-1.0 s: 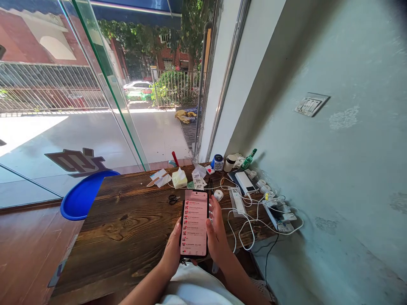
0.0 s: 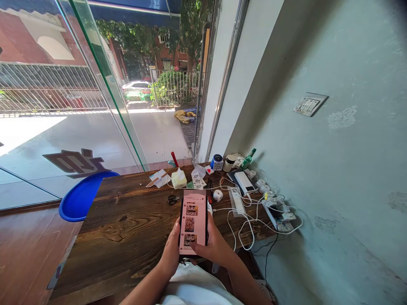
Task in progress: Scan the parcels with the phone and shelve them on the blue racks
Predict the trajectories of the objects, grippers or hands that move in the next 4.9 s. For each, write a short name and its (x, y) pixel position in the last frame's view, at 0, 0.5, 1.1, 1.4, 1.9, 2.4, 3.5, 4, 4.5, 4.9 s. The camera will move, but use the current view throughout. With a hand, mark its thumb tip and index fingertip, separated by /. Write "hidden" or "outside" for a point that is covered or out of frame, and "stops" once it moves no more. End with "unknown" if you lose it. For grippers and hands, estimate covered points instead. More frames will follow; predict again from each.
right hand: (191, 242)/(194, 211) (197, 227)/(194, 210) (201, 216)/(194, 211) (200, 215)/(194, 212) (196, 226)/(197, 211) (205, 220)/(204, 203) (204, 219)/(196, 193) (200, 217)/(194, 193) (187, 246)/(198, 204) (192, 229)/(194, 209)

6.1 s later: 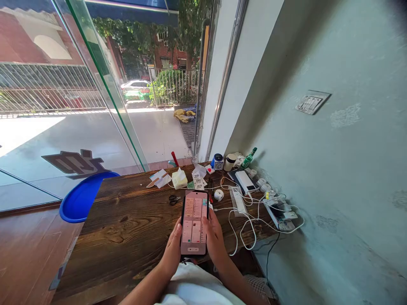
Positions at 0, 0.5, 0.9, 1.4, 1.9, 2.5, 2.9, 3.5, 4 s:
black smartphone: (195, 224) (194, 224) (194, 226) (194, 227) (193, 227) (191, 229) (190, 230) (190, 232) (186, 233)
left hand: (181, 222)/(185, 213) (182, 223)/(187, 214) (183, 224)/(187, 215) (183, 225)/(187, 216) (180, 225)/(185, 217) (178, 228)/(183, 218) (177, 228)/(183, 220) (177, 228)/(184, 219) (173, 229)/(181, 218)
right hand: (203, 215)/(199, 205) (208, 233)/(205, 206) (209, 228)/(206, 203) (210, 229)/(213, 202) (208, 252)/(199, 226) (207, 256)/(198, 226) (206, 255)/(201, 223) (199, 245)/(200, 211) (191, 232)/(200, 210)

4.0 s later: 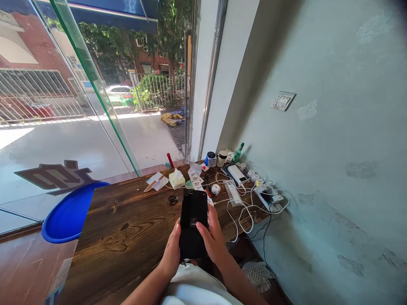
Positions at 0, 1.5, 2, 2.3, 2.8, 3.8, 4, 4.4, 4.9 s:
black smartphone: (193, 225) (188, 232) (188, 233) (187, 233) (185, 233) (183, 228) stops
left hand: (181, 222)/(185, 214) (174, 228)/(183, 220) (175, 229)/(185, 221) (175, 229)/(185, 221) (174, 229)/(184, 220) (170, 225)/(179, 216) stops
right hand: (199, 221)/(204, 201) (191, 230)/(185, 200) unknown

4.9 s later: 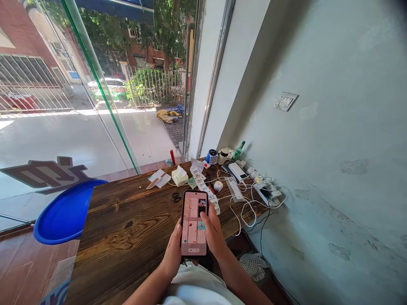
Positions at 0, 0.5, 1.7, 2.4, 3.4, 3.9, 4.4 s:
right hand: (202, 211)/(201, 197) (211, 244)/(195, 222) (211, 229)/(203, 200) (203, 217)/(199, 200) (192, 241)/(195, 210) (192, 240)/(196, 210) (197, 230)/(197, 209)

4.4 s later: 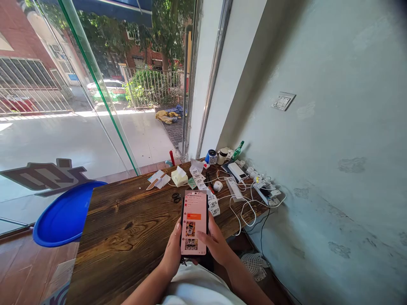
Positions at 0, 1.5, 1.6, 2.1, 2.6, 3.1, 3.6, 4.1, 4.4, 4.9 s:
right hand: (197, 230)/(196, 209) (205, 218)/(208, 196) (205, 217)/(204, 194) (206, 222)/(205, 200) (199, 223)/(194, 215) (200, 228)/(194, 215) (200, 226)/(194, 213) (195, 224)/(193, 214) (201, 219)/(194, 213) (199, 225)/(193, 216)

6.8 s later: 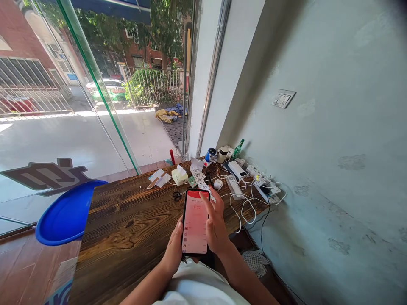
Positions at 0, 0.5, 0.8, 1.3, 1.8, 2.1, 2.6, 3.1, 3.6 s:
right hand: (209, 221)/(201, 194) (204, 219)/(192, 192) (212, 215)/(206, 190) (209, 225)/(202, 200) (206, 211)/(197, 207) (198, 214)/(195, 208) (202, 213)/(194, 207) (196, 235)/(194, 213) (197, 231)/(194, 214)

